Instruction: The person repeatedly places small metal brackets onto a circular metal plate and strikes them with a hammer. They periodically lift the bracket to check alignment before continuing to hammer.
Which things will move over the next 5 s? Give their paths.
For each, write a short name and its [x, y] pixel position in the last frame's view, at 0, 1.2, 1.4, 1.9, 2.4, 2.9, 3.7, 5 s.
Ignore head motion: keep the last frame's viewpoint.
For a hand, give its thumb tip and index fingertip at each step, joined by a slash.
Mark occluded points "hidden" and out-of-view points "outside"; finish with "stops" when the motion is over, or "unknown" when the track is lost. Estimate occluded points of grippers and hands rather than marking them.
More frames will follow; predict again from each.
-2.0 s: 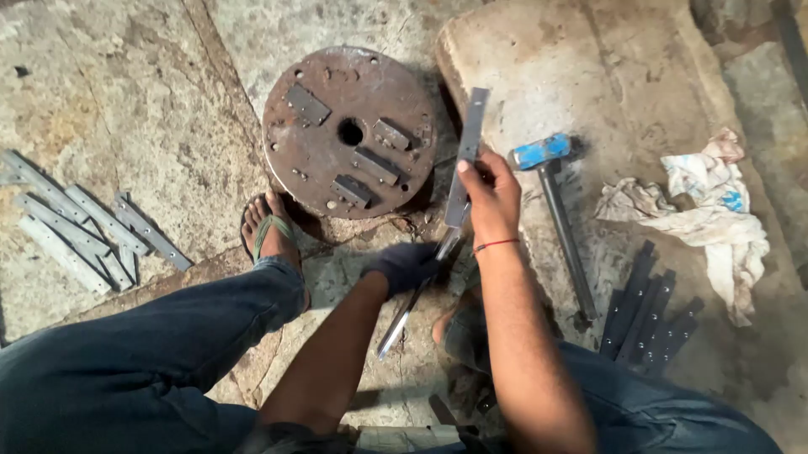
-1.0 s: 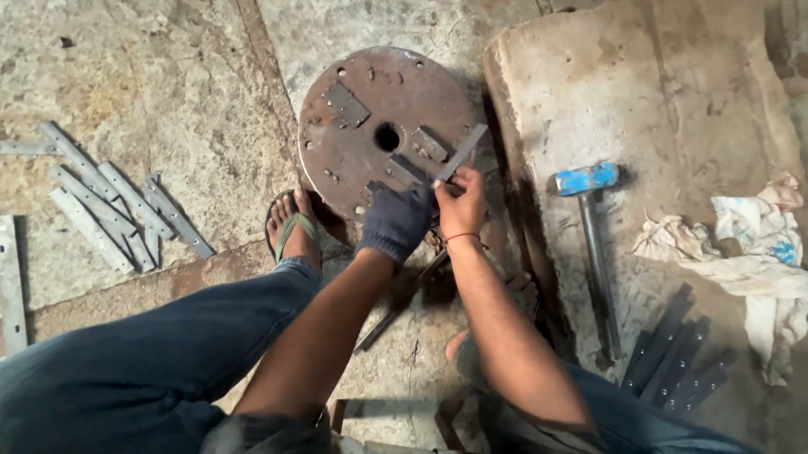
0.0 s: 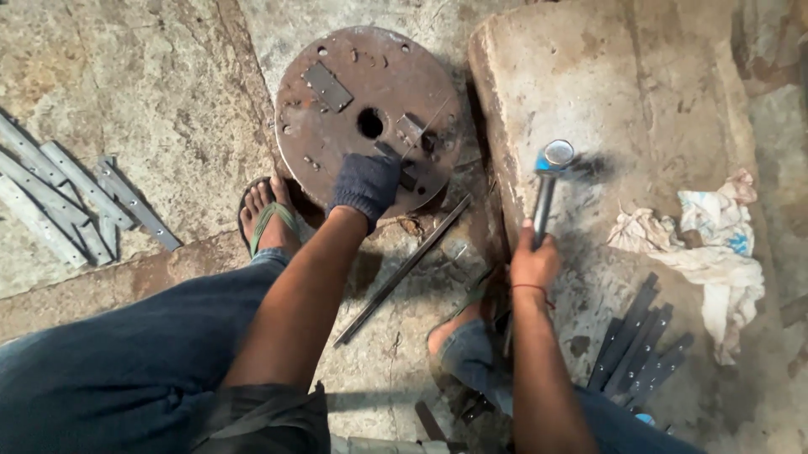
blue-headed hammer: [540, 217] [443, 192] [462, 181] [476, 168] [461, 164] [456, 189] [446, 198] [562, 240]
flat metal bracket with holes: [414, 145] [403, 145] [407, 134] [407, 134] [409, 128] [418, 142] [411, 149] [445, 129]
left hand: [387, 172]/[382, 159] [382, 160]/[381, 148] [380, 166]/[379, 169] [375, 165]/[373, 167] [378, 165]/[378, 164] [386, 147]/[382, 164] [386, 167]/[385, 161] [428, 171]/[436, 179]
right hand: [526, 223]/[534, 240] [442, 205]/[451, 220] [453, 197]/[459, 198] [464, 185]/[464, 195] [456, 183]/[460, 188] [444, 206]/[451, 214] [441, 211]/[449, 222] [542, 193]/[552, 184]

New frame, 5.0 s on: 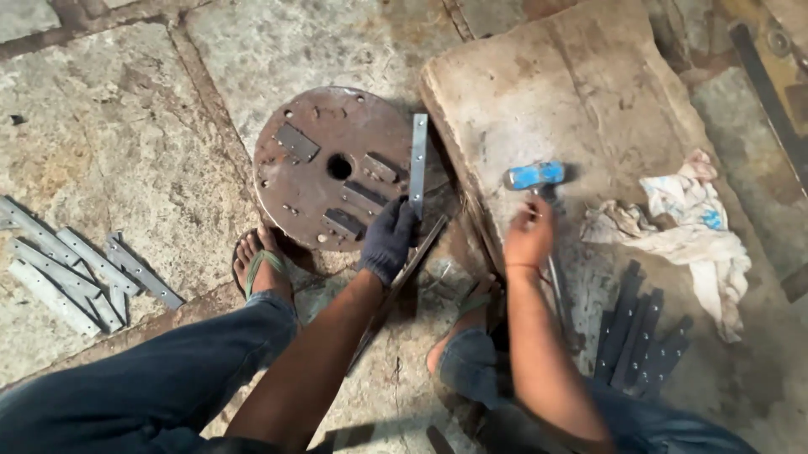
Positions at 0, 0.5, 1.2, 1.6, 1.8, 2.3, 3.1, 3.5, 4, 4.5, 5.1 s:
flat metal bracket with holes: [418, 164] [478, 178] [513, 162] [506, 176] [496, 180] [492, 178] [492, 177] [493, 176] [513, 181] [488, 191] [486, 189]
long straight metal bar: [400, 284] [411, 272] [422, 290] [465, 187] [483, 180] [494, 187] [501, 195] [506, 200] [491, 206] [501, 221] [502, 220]
left hand: [409, 203]/[419, 209] [436, 245]/[429, 253] [427, 296]/[423, 280] [456, 197]/[461, 193] [470, 191]/[468, 191] [473, 196]/[469, 146] [476, 195]/[480, 151] [477, 194]/[478, 144] [468, 191]/[470, 138] [476, 197]/[475, 145] [469, 194]/[473, 148]
right hand: [524, 207]/[533, 197] [480, 186]/[476, 182] [512, 175]/[515, 167] [514, 177]/[515, 164] [502, 179]/[502, 167] [497, 179]/[495, 167] [496, 179]/[495, 167] [497, 178]/[494, 167] [534, 182]/[526, 141] [490, 186]/[502, 149] [496, 184]/[500, 149]

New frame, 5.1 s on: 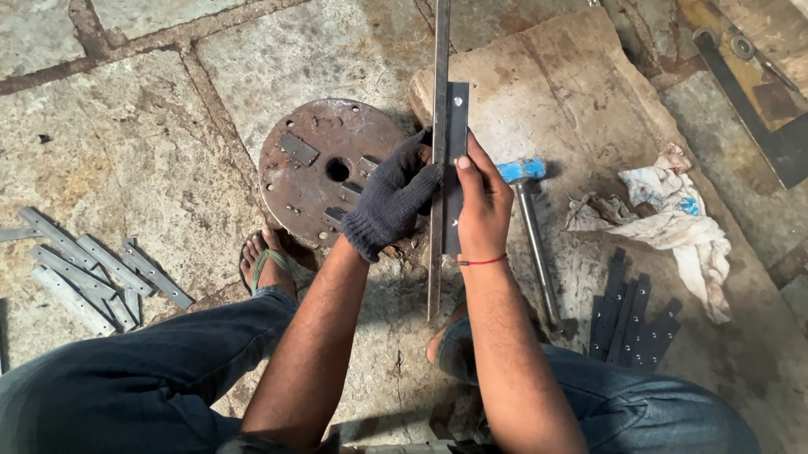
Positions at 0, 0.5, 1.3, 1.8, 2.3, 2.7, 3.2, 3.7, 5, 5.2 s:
blue-headed hammer: [533, 233] [533, 233] [533, 233] [533, 233] [533, 233] [533, 233] [533, 233] [533, 233] [376, 213] [385, 216]
flat metal bracket with holes: [456, 168] [454, 169] [454, 171] [453, 172] [450, 177] [437, 210] [418, 212] [403, 212] [370, 203] [365, 202]
long straight metal bar: [439, 149] [436, 149] [436, 152] [435, 153] [430, 160] [429, 270] [400, 285] stops
left hand: [439, 170]/[442, 135] [439, 170]/[441, 136] [438, 171]/[440, 137] [438, 173]/[438, 138] [437, 179]/[439, 147] [431, 289]/[424, 283] [376, 246]/[360, 235] [368, 220]/[369, 210] [358, 214]/[357, 211] [357, 215]/[356, 214]
right hand: [463, 161]/[464, 133] [460, 161]/[461, 134] [460, 162]/[462, 136] [459, 163]/[460, 137] [456, 166]/[458, 146] [437, 202]/[444, 198] [413, 209]/[424, 208] [428, 205]/[447, 194] [378, 230]/[397, 234] [384, 232]/[402, 241]

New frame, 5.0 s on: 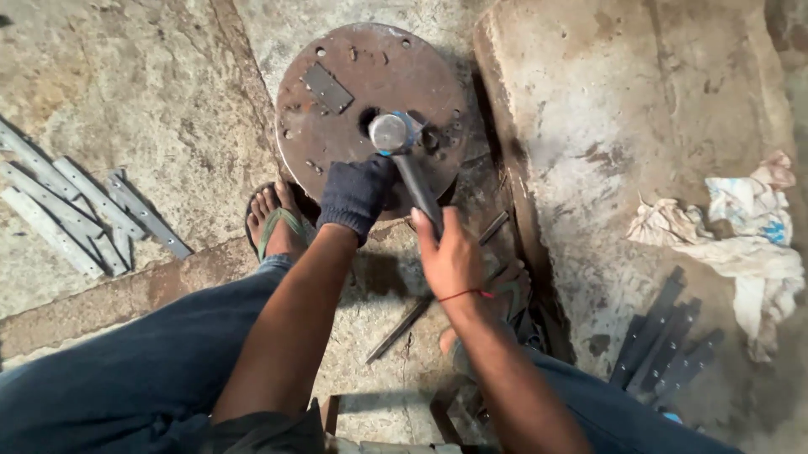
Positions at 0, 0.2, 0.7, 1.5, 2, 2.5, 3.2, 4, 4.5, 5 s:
blue-headed hammer: [423, 199] [430, 199] [438, 196] [479, 179] [455, 198] [453, 204] [441, 191] [441, 178] [577, 202] [598, 242]
flat metal bracket with holes: [402, 160] [396, 157] [399, 154] [411, 146] [427, 144] [422, 150] [406, 148] [403, 144] [434, 128] [490, 162]
left hand: [386, 173]/[385, 168] [383, 173]/[382, 169] [376, 180]/[378, 170] [386, 168]/[383, 166] [402, 167]/[402, 162] [408, 164]/[402, 162] [384, 178]/[384, 169] [378, 181]/[381, 168] [425, 166]/[426, 161] [466, 188]/[472, 198]
right hand: [416, 214]/[436, 219] [420, 213]/[437, 223] [431, 206]/[450, 209] [465, 194]/[471, 199] [445, 211]/[459, 219] [443, 214]/[456, 223] [435, 202]/[452, 212] [433, 189]/[450, 199] [558, 202]/[574, 205] [531, 169]/[520, 162]

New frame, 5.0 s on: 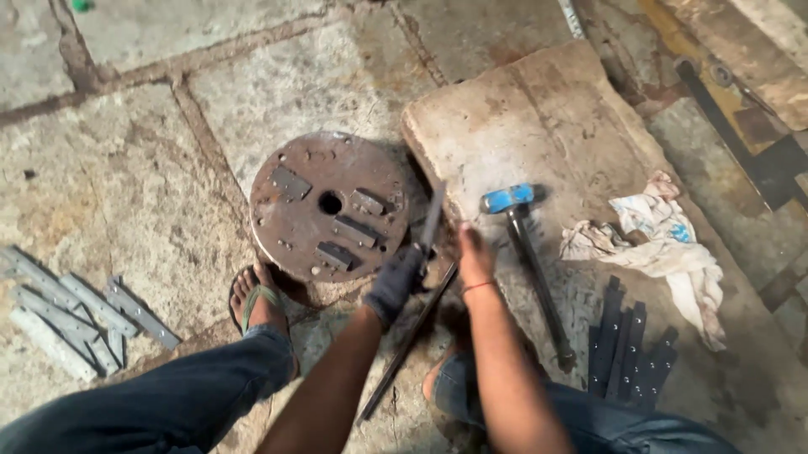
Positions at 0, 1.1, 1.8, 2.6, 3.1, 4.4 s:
flat metal bracket with holes: [431, 227] [471, 211] [460, 207] [478, 210] [490, 204] [495, 205]
long straight metal bar: [410, 340] [425, 271] [448, 198] [468, 194] [481, 190] [487, 190]
left hand: [416, 251]/[425, 259] [429, 282]/[429, 274] [448, 215]/[450, 171] [458, 217]/[462, 171] [471, 219]/[468, 161] [478, 216]/[474, 156]
right hand: [466, 227]/[460, 225] [475, 204]/[481, 200] [464, 195]/[466, 191] [482, 194]/[483, 195] [496, 191]/[497, 193] [502, 190]/[499, 192]

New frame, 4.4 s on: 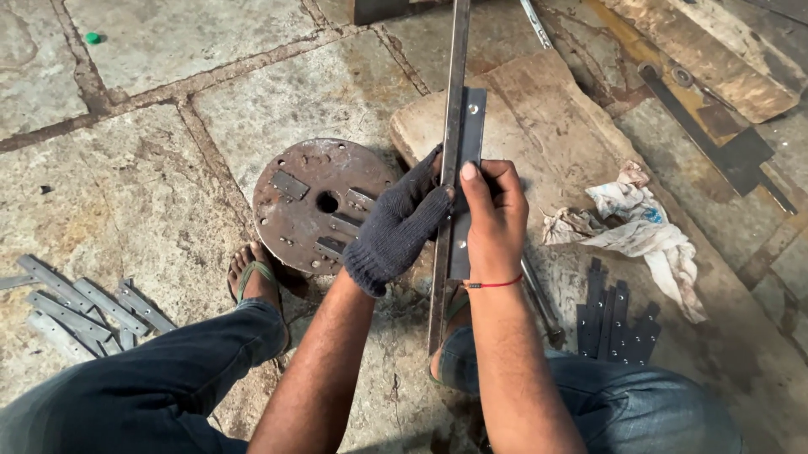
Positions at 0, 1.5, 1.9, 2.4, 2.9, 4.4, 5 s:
long straight metal bar: [449, 161] [437, 163] [436, 164] [431, 166] [424, 168] [461, 169] [461, 174]
left hand: [451, 192]/[447, 145] [438, 190]/[435, 146] [437, 189]/[433, 146] [433, 188]/[431, 146] [431, 181]/[407, 127] [451, 195]/[449, 135] [452, 198]/[449, 137]
right hand: [471, 169]/[471, 174] [462, 173]/[465, 145] [459, 172]/[464, 145] [462, 168]/[463, 142] [454, 176]/[459, 153] [479, 170]/[474, 148] [485, 172]/[473, 149]

